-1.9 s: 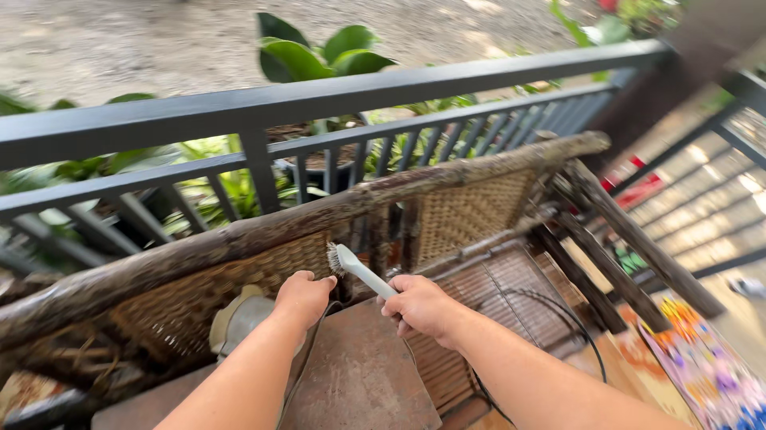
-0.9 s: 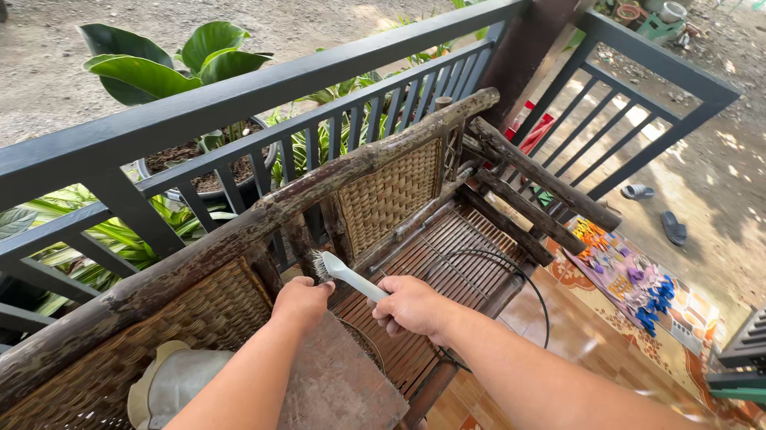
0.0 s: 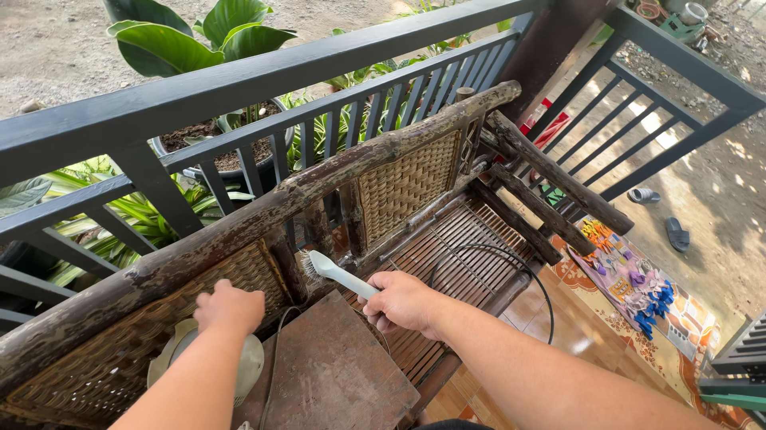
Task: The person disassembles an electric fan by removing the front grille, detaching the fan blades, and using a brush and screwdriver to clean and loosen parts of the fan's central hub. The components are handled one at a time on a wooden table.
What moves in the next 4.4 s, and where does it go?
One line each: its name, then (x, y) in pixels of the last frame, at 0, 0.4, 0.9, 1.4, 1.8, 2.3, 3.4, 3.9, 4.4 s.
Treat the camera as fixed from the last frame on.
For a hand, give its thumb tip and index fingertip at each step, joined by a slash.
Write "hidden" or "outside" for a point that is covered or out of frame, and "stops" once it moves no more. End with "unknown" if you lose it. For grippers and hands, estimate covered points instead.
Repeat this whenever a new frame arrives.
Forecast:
light blue scrub brush: (341, 277) (318, 277) (308, 285) (304, 293) (313, 300) (320, 299) (337, 339) (347, 350) (354, 350)
cream electric fan body with motor and base: (227, 364) (218, 373) (206, 386) (210, 392) (214, 403) (255, 396) (321, 383) (299, 397) (295, 403)
left hand: (256, 298)/(223, 285) (222, 316)/(192, 303) (196, 338)/(177, 324) (191, 349)/(181, 343) (206, 341)/(175, 343) (253, 364)/(234, 350) (287, 376)/(242, 395) (298, 381)/(233, 404) (286, 389)/(240, 393)
right hand: (368, 308)/(361, 306) (349, 306)/(344, 305) (339, 313)/(334, 312) (338, 320)/(333, 319) (345, 325)/(339, 325) (352, 324)/(347, 324) (359, 334)/(362, 323) (372, 338)/(374, 324) (369, 348)/(367, 331)

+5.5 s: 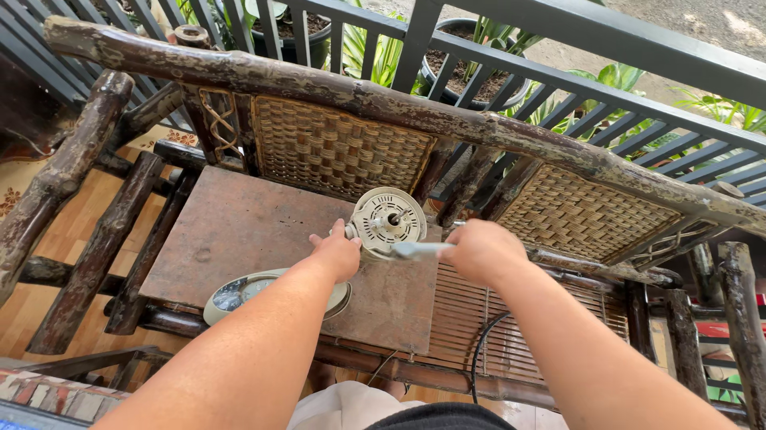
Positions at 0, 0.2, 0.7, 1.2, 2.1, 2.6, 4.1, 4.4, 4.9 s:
light blue scrub brush: (421, 248) (384, 220) (390, 215) (397, 234) (383, 225) (378, 231) (417, 201) (419, 212) (449, 216)
right hand: (433, 254)/(442, 256) (397, 227)/(408, 228) (398, 221)/(409, 223) (406, 239)/(414, 230) (399, 236)/(400, 228) (395, 234)/(399, 223) (435, 204)/(432, 198) (441, 211)/(437, 203) (461, 217)/(458, 211)

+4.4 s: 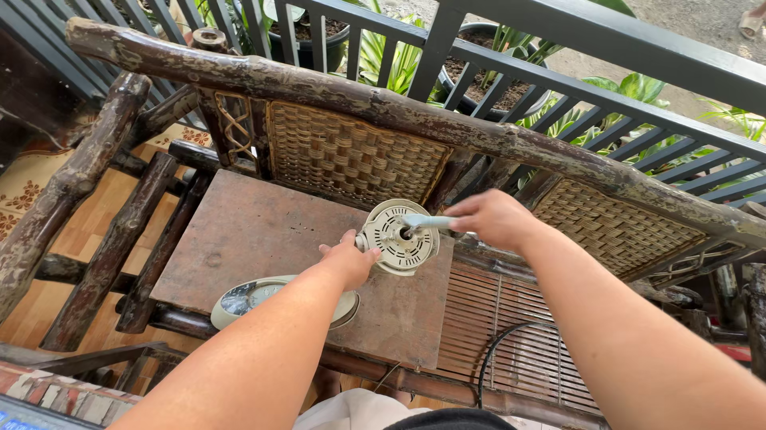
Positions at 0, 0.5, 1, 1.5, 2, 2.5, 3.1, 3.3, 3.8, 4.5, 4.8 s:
light blue scrub brush: (433, 222) (464, 228) (398, 245) (484, 250) (401, 293) stops
cream electric fan body with motor and base: (381, 246) (380, 247) (381, 250) (382, 246) (392, 247) (389, 248) (383, 255) (388, 257) (375, 265) (386, 273) (381, 271)
yellow and black screwdriver: hidden hidden hidden hidden (484, 363) (484, 363) (484, 363) (484, 363) (484, 363) (512, 333) (675, 333)
thin black ring: (545, 385) (545, 385) (545, 385) (545, 385) (533, 349) (517, 363) (525, 360) stops
left hand: (377, 252)/(350, 228) (375, 253)/(347, 229) (377, 256)/(351, 232) (377, 257)/(354, 223) (373, 261)/(374, 211) (375, 261)/(385, 214) (412, 275)/(391, 225) (426, 269)/(392, 224) (412, 258)/(386, 226) (419, 263)/(390, 228) (401, 287)/(377, 240)
right hand: (456, 222)/(451, 214) (476, 229)/(473, 223) (411, 258)/(409, 243) (484, 253)/(499, 258) (442, 287)/(451, 272) (452, 269)/(454, 262) (499, 289)/(498, 277) (505, 288)/(504, 276) (455, 327)/(443, 324) (482, 317)/(479, 311) (552, 253)/(552, 247)

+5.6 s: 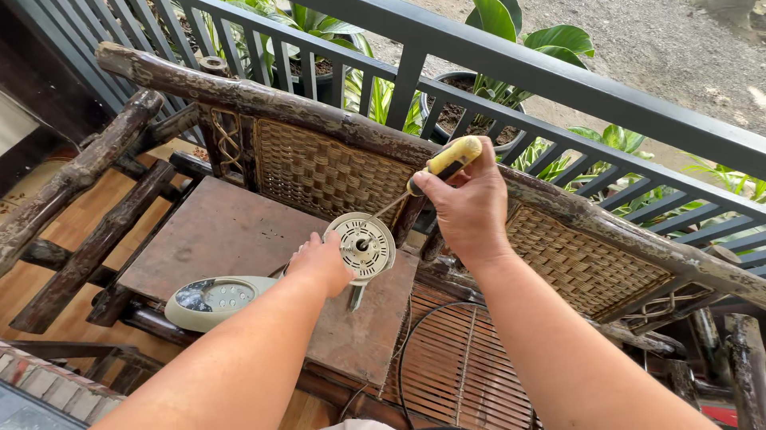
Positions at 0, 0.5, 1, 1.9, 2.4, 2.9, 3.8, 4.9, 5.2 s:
yellow and black screwdriver: (419, 183) (414, 179) (411, 173) (395, 160) (409, 156) (420, 150) (410, 160) (389, 147) (389, 143)
left hand: (352, 275)/(333, 241) (346, 270)/(331, 236) (345, 273)/(332, 243) (335, 270)/(337, 217) (338, 270)/(338, 216) (340, 260)/(335, 235) (341, 264)/(345, 225) (346, 249)/(345, 240) (348, 247)/(355, 236)
right hand: (415, 176)/(444, 153) (408, 177)/(435, 153) (406, 173)/(434, 150) (396, 167)/(407, 154) (410, 140)/(432, 140) (412, 145)/(422, 131) (418, 136)/(433, 142) (399, 151)/(424, 131) (410, 153)/(420, 134)

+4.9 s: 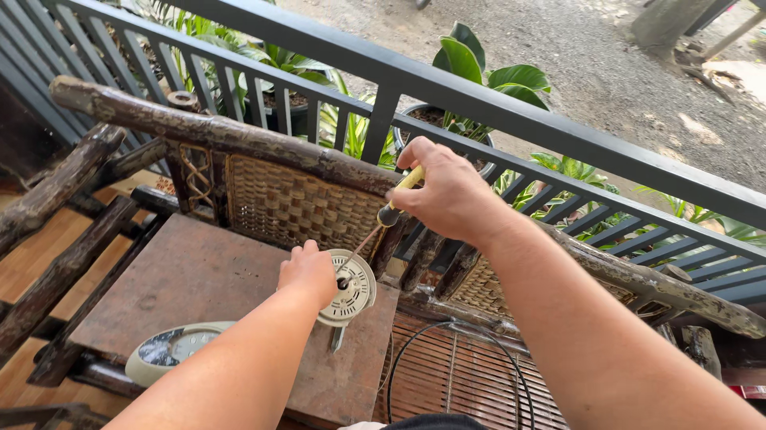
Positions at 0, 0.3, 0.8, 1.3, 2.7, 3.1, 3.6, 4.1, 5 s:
yellow and black screwdriver: (389, 214) (391, 213) (397, 216) (391, 210) (403, 227) (400, 226) (397, 223) (391, 219) (399, 224)
left hand: (325, 282)/(325, 272) (328, 280)/(335, 267) (328, 275)/(334, 269) (327, 268)/(337, 261) (325, 268)/(331, 264) (327, 269)/(334, 267) (327, 272)/(335, 269) stops
right hand: (384, 190)/(407, 169) (395, 191)/(404, 171) (401, 184)/(415, 187) (396, 190)/(418, 175) (412, 207)/(431, 201) (407, 205)/(426, 200) (412, 185)/(428, 199) (395, 196)/(404, 175) (401, 201)/(408, 177)

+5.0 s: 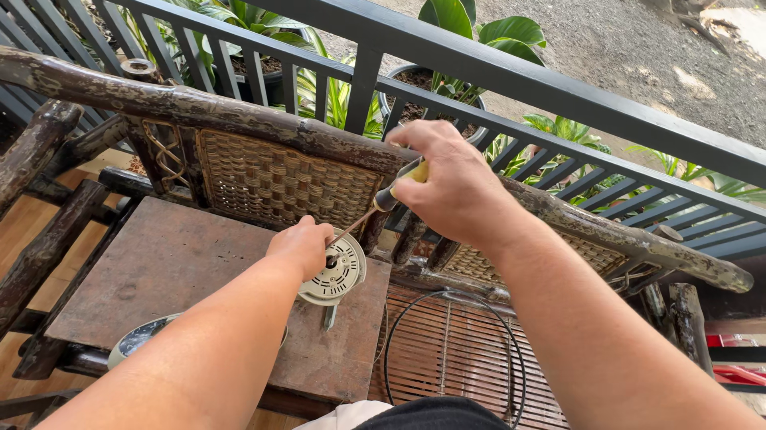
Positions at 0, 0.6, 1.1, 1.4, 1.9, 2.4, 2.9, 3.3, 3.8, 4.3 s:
yellow and black screwdriver: (385, 199) (385, 191) (390, 200) (423, 201) (405, 214) (404, 217) stops
right hand: (386, 175)/(392, 146) (390, 174)/(403, 154) (399, 168)/(419, 169) (428, 173)/(439, 165) (417, 184)/(432, 181) (415, 189)/(432, 185) stops

